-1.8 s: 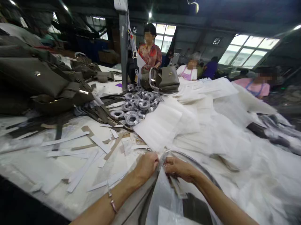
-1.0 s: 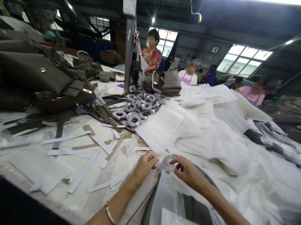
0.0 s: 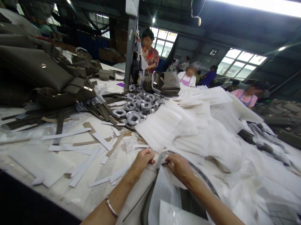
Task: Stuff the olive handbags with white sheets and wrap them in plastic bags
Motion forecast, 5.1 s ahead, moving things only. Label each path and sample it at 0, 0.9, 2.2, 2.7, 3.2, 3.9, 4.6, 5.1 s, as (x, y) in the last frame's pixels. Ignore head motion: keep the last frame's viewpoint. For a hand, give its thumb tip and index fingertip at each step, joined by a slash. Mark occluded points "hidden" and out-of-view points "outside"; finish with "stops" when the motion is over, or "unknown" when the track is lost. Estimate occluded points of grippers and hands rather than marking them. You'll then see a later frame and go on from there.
olive handbag with white sheet wrapping: (176, 203) (175, 191) (175, 191) (175, 191) (175, 191) (182, 224) (169, 212) (169, 212)
coiled strap in plastic: (134, 119) (134, 119) (134, 119) (134, 119) (134, 118) (172, 180) (170, 171) (171, 171)
brown hang tag: hidden hidden (152, 156) (147, 176) stops
left hand: (155, 154)/(153, 158) (155, 152)/(155, 157) (148, 153)/(153, 151) (137, 129)/(140, 127) (140, 117)/(139, 114) (176, 172)/(173, 168) (126, 164)/(125, 167) (131, 179)/(132, 176)
right hand: (169, 164)/(165, 164) (154, 160)/(156, 158) (160, 161)/(156, 160) (156, 162)/(154, 164) (175, 165)/(173, 167) (182, 204)/(183, 219) (172, 165)/(168, 160) (172, 164)/(168, 159)

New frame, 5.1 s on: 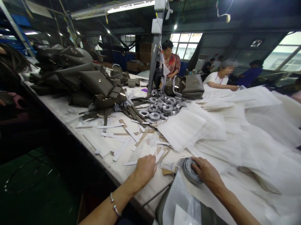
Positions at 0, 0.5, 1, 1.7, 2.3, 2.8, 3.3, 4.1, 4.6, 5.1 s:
olive handbag with white sheet wrapping: (188, 207) (188, 207) (188, 207) (188, 207) (188, 207) (188, 207) (188, 207) (188, 207) (198, 213) (199, 216)
coiled strap in plastic: (192, 170) hidden hidden (191, 171) (191, 171) (191, 171) (192, 172) (200, 171) stops
white paper strip: (159, 155) (163, 154) (157, 165) hidden hidden hidden hidden hidden hidden hidden
white and brown paper strip: hidden hidden hidden (151, 171) (152, 166) (173, 171) (194, 165) (198, 167) (197, 158) (202, 155)
left hand: (154, 167)/(154, 164) (158, 159)/(157, 163) (149, 169)/(150, 171) (144, 183)/(143, 176) unknown
right hand: (193, 164)/(189, 159) (176, 157)/(174, 151) (166, 166)/(163, 170) (159, 166)/(156, 166) (158, 168)/(154, 166) (172, 168)/(170, 169) (208, 179)/(207, 177) (206, 180)/(199, 181) (206, 165)/(200, 162) (207, 168)/(200, 159)

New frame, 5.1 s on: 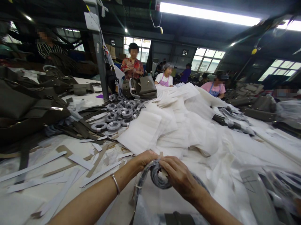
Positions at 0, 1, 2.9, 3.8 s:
olive handbag with white sheet wrapping: (172, 216) (173, 217) (179, 217) outside
coiled strap in plastic: (161, 175) (162, 177) (166, 174) (171, 175)
white and brown paper strip: (161, 157) (162, 165) (164, 164) (171, 173)
left hand: (165, 160)/(159, 163) (166, 170)/(162, 170) (167, 168)/(164, 162) (171, 175)/(167, 169)
right hand: (165, 170)/(158, 164) (164, 178)/(167, 169) outside (221, 216)/(216, 199)

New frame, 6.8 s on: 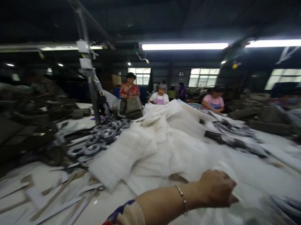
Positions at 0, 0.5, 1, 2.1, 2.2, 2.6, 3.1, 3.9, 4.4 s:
olive handbag with gold clasp: (133, 108) (133, 108) (133, 108) (131, 106) (136, 104) (150, 110) outside outside (115, 222)
white foam sheet: (118, 157) (119, 158) (124, 162) (132, 153) (133, 152) (120, 161) (103, 165) stops
left hand: (240, 204)/(233, 189) (109, 155)/(109, 148) (106, 161)/(105, 160) unknown

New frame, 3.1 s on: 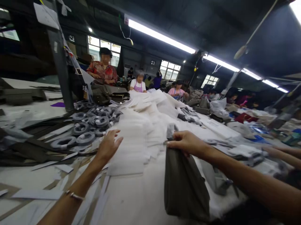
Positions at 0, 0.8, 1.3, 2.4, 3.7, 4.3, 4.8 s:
olive handbag with gold clasp: (184, 184) (154, 192) (144, 180) stops
white foam sheet: (128, 149) (128, 149) (128, 149) (128, 149) (128, 149) (136, 129) (137, 131)
left hand: (122, 137)/(120, 132) outside/(157, 196) (137, 221)/(152, 197) outside/(160, 217) (95, 143)/(92, 140) (122, 142)/(117, 140) (122, 142)/(118, 141)
right hand: (167, 144)/(177, 146) (183, 190)/(177, 177) (176, 211)/(157, 191) (149, 197)/(152, 196) unknown

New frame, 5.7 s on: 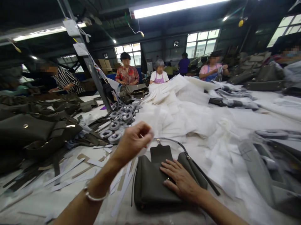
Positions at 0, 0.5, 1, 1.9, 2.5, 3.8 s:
white foam sheet: (153, 125) (179, 171) (168, 170) (163, 174) (159, 173) (162, 177)
left hand: (153, 135)/(150, 136) (167, 181)/(171, 176) (174, 198)/(171, 187) (169, 204)/(167, 191) (164, 200)/(165, 199) (168, 194)/(170, 190)

